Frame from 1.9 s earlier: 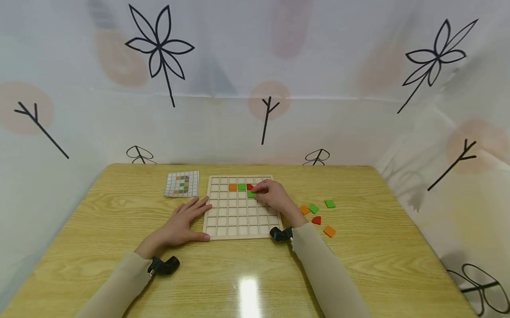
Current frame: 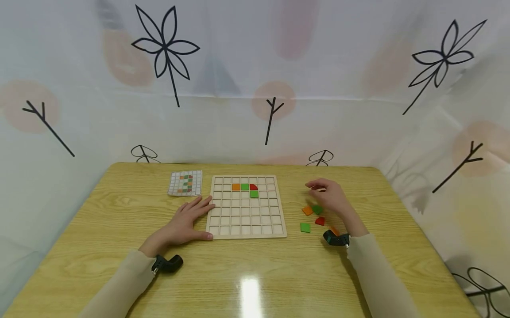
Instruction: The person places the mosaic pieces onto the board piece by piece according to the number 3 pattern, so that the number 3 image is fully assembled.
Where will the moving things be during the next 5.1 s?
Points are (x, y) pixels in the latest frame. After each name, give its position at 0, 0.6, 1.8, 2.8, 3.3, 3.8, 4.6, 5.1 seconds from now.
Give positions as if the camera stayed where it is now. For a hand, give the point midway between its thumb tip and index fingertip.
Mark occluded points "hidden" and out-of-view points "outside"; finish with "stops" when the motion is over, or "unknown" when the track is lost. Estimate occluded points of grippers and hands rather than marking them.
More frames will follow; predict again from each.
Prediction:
orange square tile: (335, 231) (335, 231) (335, 231) (335, 231) (333, 234) (333, 235) (334, 226) (329, 214)
right hand: (315, 189) (337, 201) (343, 208) (342, 231) (341, 231) (339, 234) (336, 227) (332, 214)

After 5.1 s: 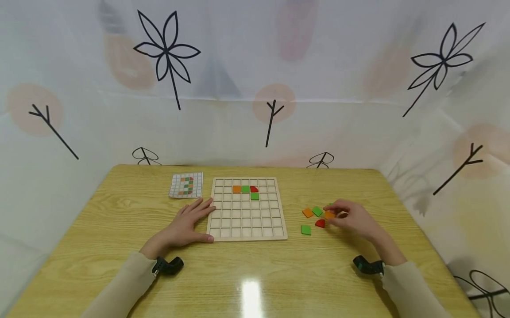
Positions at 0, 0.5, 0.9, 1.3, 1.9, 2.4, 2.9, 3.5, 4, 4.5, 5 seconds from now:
orange square tile: (329, 216) (303, 204) (282, 201) (268, 201) (256, 200) (256, 202) stops
right hand: (332, 215) (307, 206) (286, 203) (271, 202) (259, 201) (260, 204) (259, 205) (265, 201) (290, 195) (316, 201) (324, 213)

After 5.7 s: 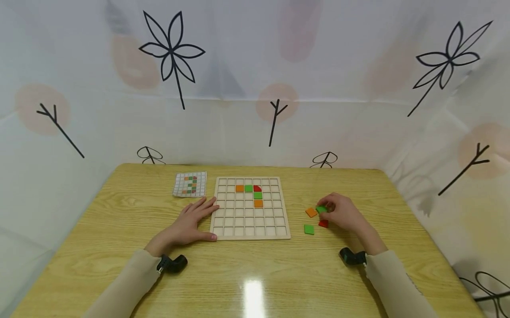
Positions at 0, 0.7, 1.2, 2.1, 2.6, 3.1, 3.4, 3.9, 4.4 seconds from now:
green square tile: (321, 209) (292, 203) (259, 201) (250, 204) stops
right hand: (327, 212) (297, 205) (265, 203) (257, 206) (256, 206) (257, 203) (266, 198) (299, 191) (334, 195)

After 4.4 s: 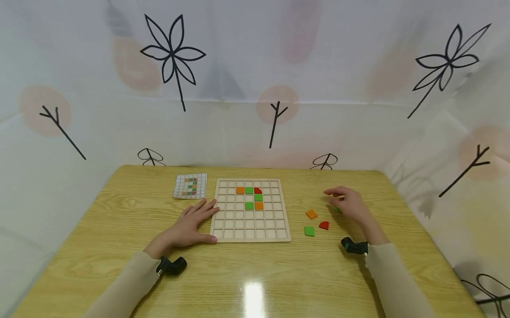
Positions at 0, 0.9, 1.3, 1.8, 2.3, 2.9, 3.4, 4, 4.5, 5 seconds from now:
green square tile: (338, 208) (338, 208) (338, 208) (338, 205) (335, 204) (317, 202) (290, 203) (261, 214) stops
right hand: (335, 197) (346, 207) (345, 207) (345, 206) (342, 204) (324, 202) (296, 205) (268, 215) (267, 217) (273, 211)

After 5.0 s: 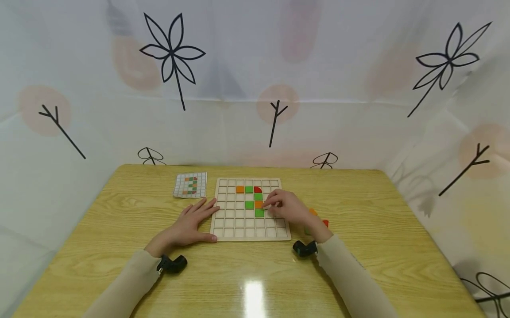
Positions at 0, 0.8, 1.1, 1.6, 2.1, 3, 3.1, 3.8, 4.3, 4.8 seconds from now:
red quarter-circle tile: (325, 223) (325, 223) (325, 223) (325, 224) (325, 222) (299, 208) (294, 209) (263, 218) (260, 222) (259, 222)
right hand: (273, 210) (322, 210) (329, 217) (330, 224) (331, 224) (304, 210) (299, 210) (272, 219) (268, 222) (266, 222)

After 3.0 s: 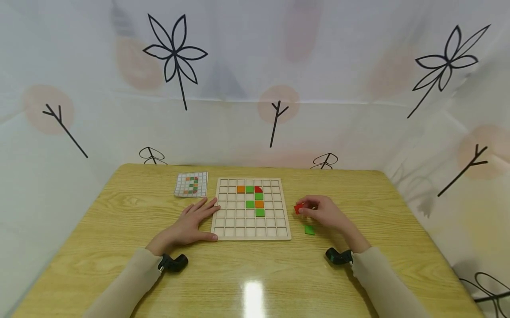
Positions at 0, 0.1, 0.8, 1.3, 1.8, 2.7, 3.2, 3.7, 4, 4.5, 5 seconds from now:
red quarter-circle tile: (300, 208) (294, 209) (264, 218) (260, 222) stops
right hand: (305, 210) (299, 210) (272, 218) (268, 222) (267, 222) (266, 221) (277, 211) (311, 214) (321, 226) (320, 231) (317, 232)

